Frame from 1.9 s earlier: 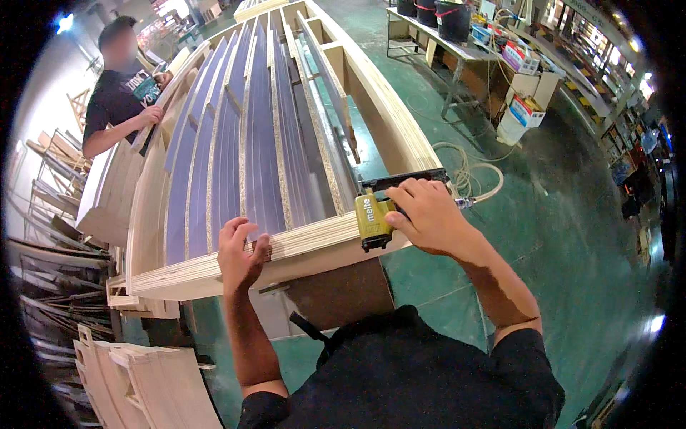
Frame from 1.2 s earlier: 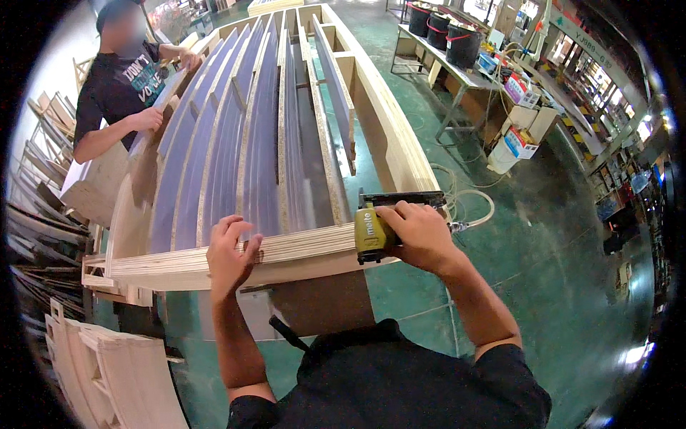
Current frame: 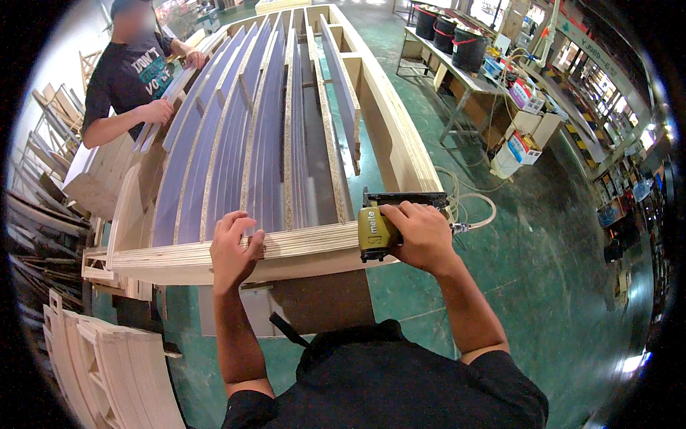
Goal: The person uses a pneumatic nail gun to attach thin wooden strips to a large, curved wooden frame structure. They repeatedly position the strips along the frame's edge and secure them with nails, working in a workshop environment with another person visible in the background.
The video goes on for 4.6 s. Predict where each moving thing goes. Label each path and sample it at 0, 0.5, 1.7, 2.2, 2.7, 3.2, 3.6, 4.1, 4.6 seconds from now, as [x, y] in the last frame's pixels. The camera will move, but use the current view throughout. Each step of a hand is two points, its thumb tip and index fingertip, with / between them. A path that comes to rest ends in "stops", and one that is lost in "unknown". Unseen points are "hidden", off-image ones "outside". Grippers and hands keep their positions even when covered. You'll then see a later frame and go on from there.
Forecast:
yellow pneumatic nail gun: [383, 224] [382, 224] [383, 226] [381, 225] [380, 227] [392, 220] [395, 218] [401, 219] [331, 225]
left hand: [263, 231]/[251, 224] [258, 233]/[251, 224] [257, 231]/[249, 224] [255, 230]/[249, 225] [257, 230]/[250, 225] [269, 237]/[261, 229] [280, 247]/[275, 238] [285, 250]/[277, 241] [176, 266]/[160, 241]
right hand: [391, 244]/[387, 209] [388, 248]/[387, 209] [397, 241]/[387, 209] [396, 239]/[385, 208] [396, 243]/[386, 208] [397, 241]/[395, 203] [400, 240]/[394, 202] [401, 240]/[396, 204] [340, 256]/[323, 225]

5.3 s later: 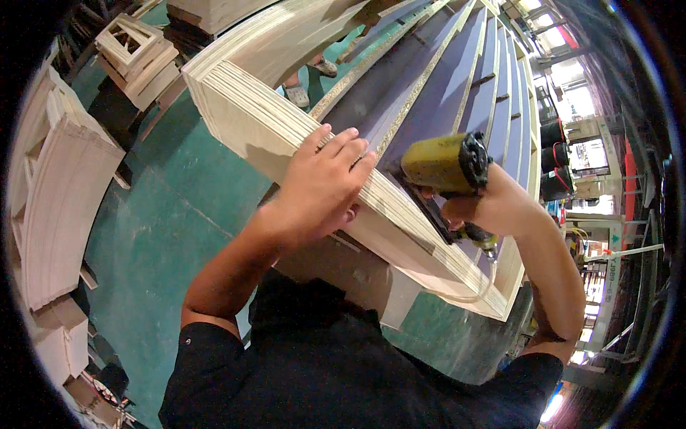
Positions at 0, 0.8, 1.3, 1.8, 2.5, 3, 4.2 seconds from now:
yellow pneumatic nail gun: [445, 177] [425, 164] [425, 164] [424, 162] [464, 208] [471, 261] [460, 271]
left hand: [349, 203]/[372, 158] [343, 199]/[369, 152] [347, 196]/[369, 151] [347, 199]/[369, 150] [352, 200]/[369, 166] [420, 222]/[422, 211] [416, 218]/[410, 215]
right hand: [443, 213]/[422, 175] [420, 197]/[407, 173] [420, 197]/[409, 173] [430, 197]/[414, 176] [462, 239]/[450, 210] [472, 279]/[484, 254] [458, 288]/[472, 263]

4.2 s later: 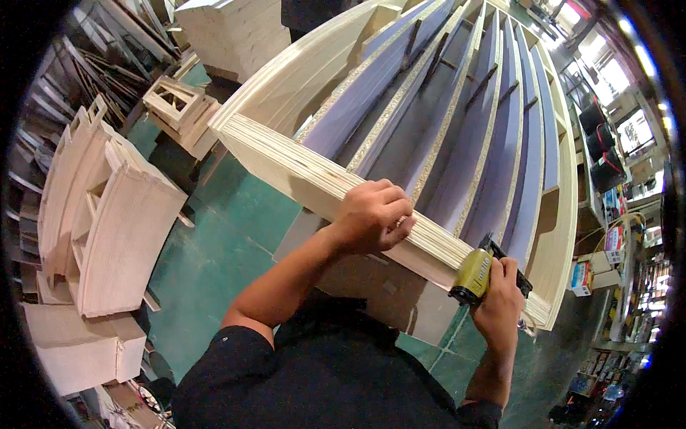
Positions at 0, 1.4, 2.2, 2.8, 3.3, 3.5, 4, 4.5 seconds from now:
yellow pneumatic nail gun: [480, 273] [336, 135] [344, 134] [402, 342] [411, 388] [404, 391] [414, 418] [460, 405]
left hand: [410, 217]/[403, 215] [288, 175]/[318, 138] [287, 175]/[317, 135] [281, 175]/[298, 152] [337, 178]/[333, 170] [442, 340]/[446, 341] [486, 390]/[483, 387] [531, 317]/[524, 313]
right hand: [480, 293]/[492, 263] [336, 163]/[333, 139] [342, 164]/[338, 144] [397, 369]/[402, 339] [400, 393]/[405, 387] [396, 392]/[399, 390] [409, 416]/[406, 418] [456, 402]/[453, 405]

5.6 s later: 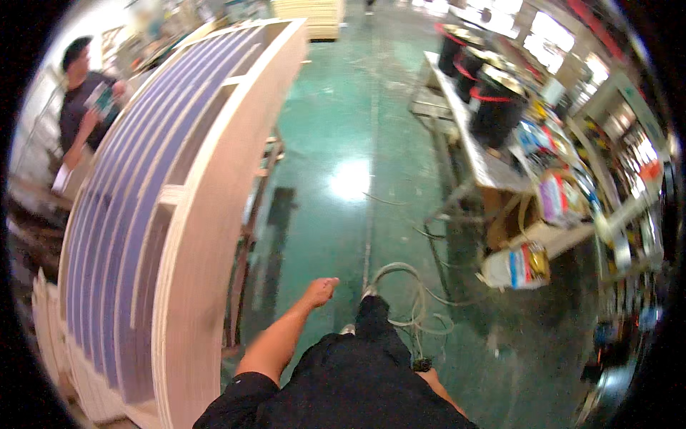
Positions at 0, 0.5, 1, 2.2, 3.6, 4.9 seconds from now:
yellow pneumatic nail gun: [421, 366] [418, 244] [352, 177] [350, 156] [368, 163] [141, 128]
left hand: [336, 282]/[331, 293] [286, 318]/[284, 321] [336, 184]/[323, 170] [210, 126]/[205, 129] [147, 229]/[134, 219] [162, 194]/[143, 196]
right hand: [415, 373]/[419, 372] [414, 250]/[416, 251] [357, 182]/[356, 182] [355, 163]/[356, 162] [368, 169]/[367, 169] [153, 115]/[149, 124]

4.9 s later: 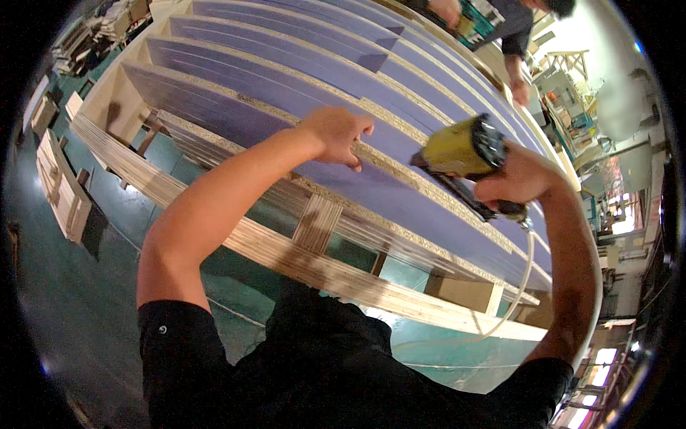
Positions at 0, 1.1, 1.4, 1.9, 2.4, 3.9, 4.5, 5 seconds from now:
yellow pneumatic nail gun: [461, 159] [404, 142] [403, 139] [433, 161] [512, 233] [516, 238] stops
left hand: [352, 169]/[357, 131] [349, 162]/[361, 128] [348, 163]/[358, 130] [342, 161]/[350, 132] [435, 222]/[438, 200] [452, 228]/[460, 215] [459, 232]/[465, 216] [460, 233]/[461, 216]
right hand: [477, 195]/[464, 177] [418, 166]/[413, 160] [417, 167]/[410, 162] [448, 188]/[444, 184] [518, 255]/[511, 243] [521, 260]/[516, 252] stops

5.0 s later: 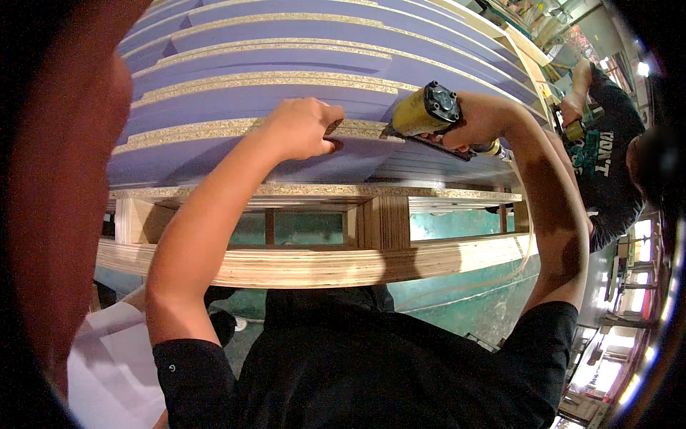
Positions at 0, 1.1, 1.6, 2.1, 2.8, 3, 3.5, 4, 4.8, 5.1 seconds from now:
yellow pneumatic nail gun: [429, 117] [425, 114] [461, 141] [399, 46] [181, 56] [174, 57] [180, 55] [177, 56] [250, 44] [379, 53]
left hand: [336, 145]/[330, 124] [340, 145]/[335, 125] [340, 148]/[369, 129] [202, 94]/[196, 71] [177, 103]/[177, 83] [177, 101]/[179, 82] [178, 102]/[180, 82] [177, 104]/[178, 82] [176, 107]/[174, 86] [278, 101]/[269, 80]
right hand: [450, 147]/[435, 137] [446, 146]/[435, 137] [474, 168]/[459, 147] [413, 72]/[387, 56] [192, 65]/[191, 66] [183, 67]/[185, 66] [190, 66]/[192, 65] [186, 69]/[188, 66] [264, 58]/[261, 57] [399, 74]/[388, 69]

